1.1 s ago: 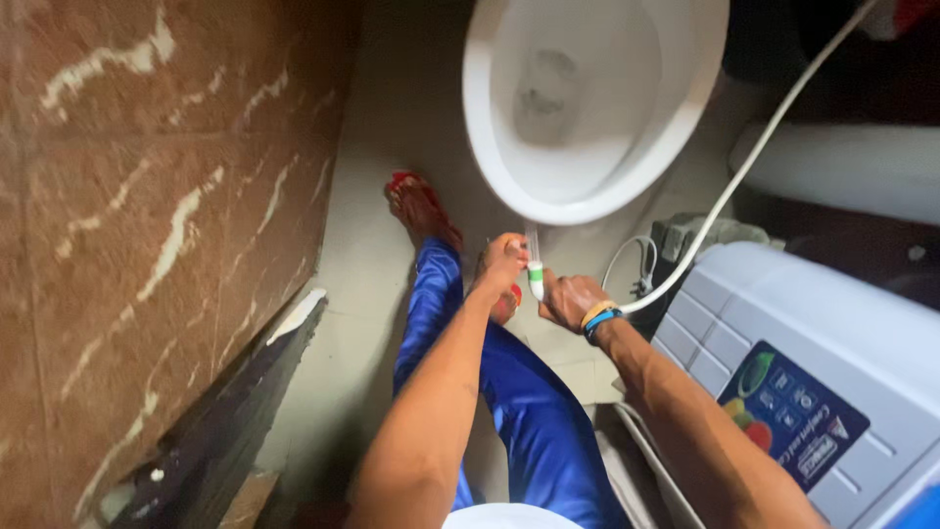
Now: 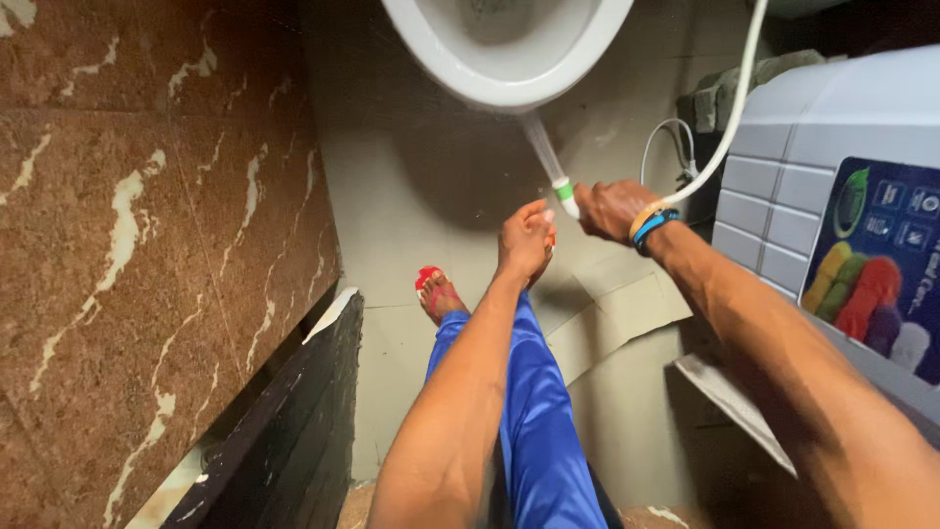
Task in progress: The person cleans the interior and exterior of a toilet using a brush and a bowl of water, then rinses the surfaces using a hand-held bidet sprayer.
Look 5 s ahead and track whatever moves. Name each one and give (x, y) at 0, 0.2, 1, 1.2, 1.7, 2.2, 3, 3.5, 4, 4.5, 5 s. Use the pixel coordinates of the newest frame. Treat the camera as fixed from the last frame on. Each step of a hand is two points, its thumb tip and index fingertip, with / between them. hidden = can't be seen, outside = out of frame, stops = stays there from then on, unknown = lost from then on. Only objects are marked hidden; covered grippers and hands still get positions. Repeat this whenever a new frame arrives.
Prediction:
white bidet sprayer with green band and hose: (568, 203) (552, 182) (540, 153) (534, 147) (516, 119) (474, 77) (519, 140) (561, 154) (572, 161) (579, 176) (611, 178)
left hand: (549, 215)/(546, 203) (520, 225)/(517, 212) (488, 244)/(489, 237) (490, 244)/(491, 237) (495, 240)/(495, 232) (494, 243)/(493, 233) (500, 240)/(499, 230) (494, 234)/(495, 226) (499, 238)/(498, 230) (527, 227)/(526, 219) (583, 180)/(579, 177)
right hand: (581, 213)/(588, 196) (566, 199)/(573, 181) (548, 156)/(567, 150) (543, 155)/(559, 143) (520, 143)/(534, 121) (480, 106)/(495, 92) (527, 158)/(559, 149) (569, 179)/(594, 167) (583, 185)/(595, 164) (593, 201)/(596, 172) (629, 183)/(633, 176)

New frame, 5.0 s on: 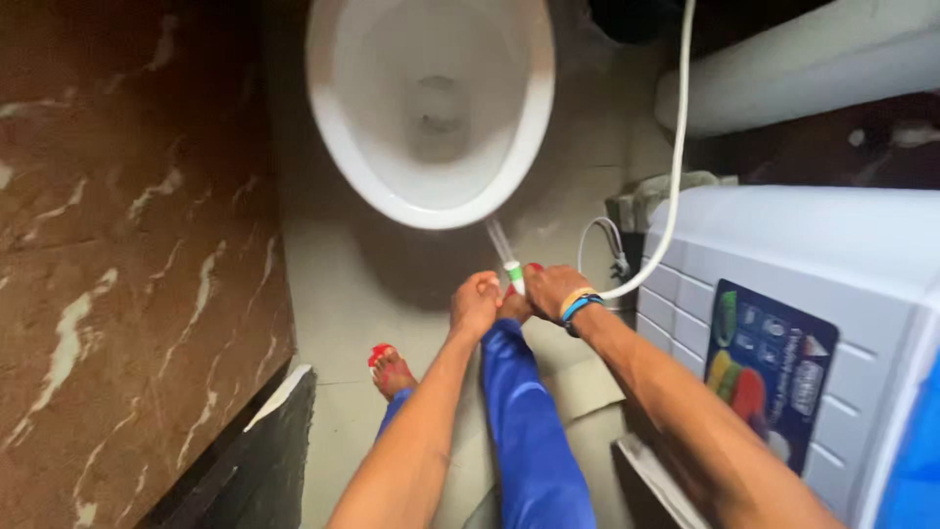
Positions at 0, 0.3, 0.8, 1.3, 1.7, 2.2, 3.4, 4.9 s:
white bidet sprayer with green band and hose: (517, 281) (518, 277) (516, 247) (524, 246) (554, 223) (542, 189) (537, 225) (327, 117)
left hand: (491, 284)/(492, 279) (499, 265)/(502, 264) (499, 237)/(496, 232) (496, 245)/(484, 247) (524, 245)/(505, 235) (541, 232)/(520, 219) (527, 251)/(509, 238) (313, 149)/(329, 145)
right hand: (531, 285)/(536, 279) (535, 283)/(539, 280) (529, 259)/(533, 254) (545, 261)/(550, 256) (574, 244)/(578, 245) (561, 206)/(566, 198) (555, 227)/(561, 223) (323, 149)/(363, 152)

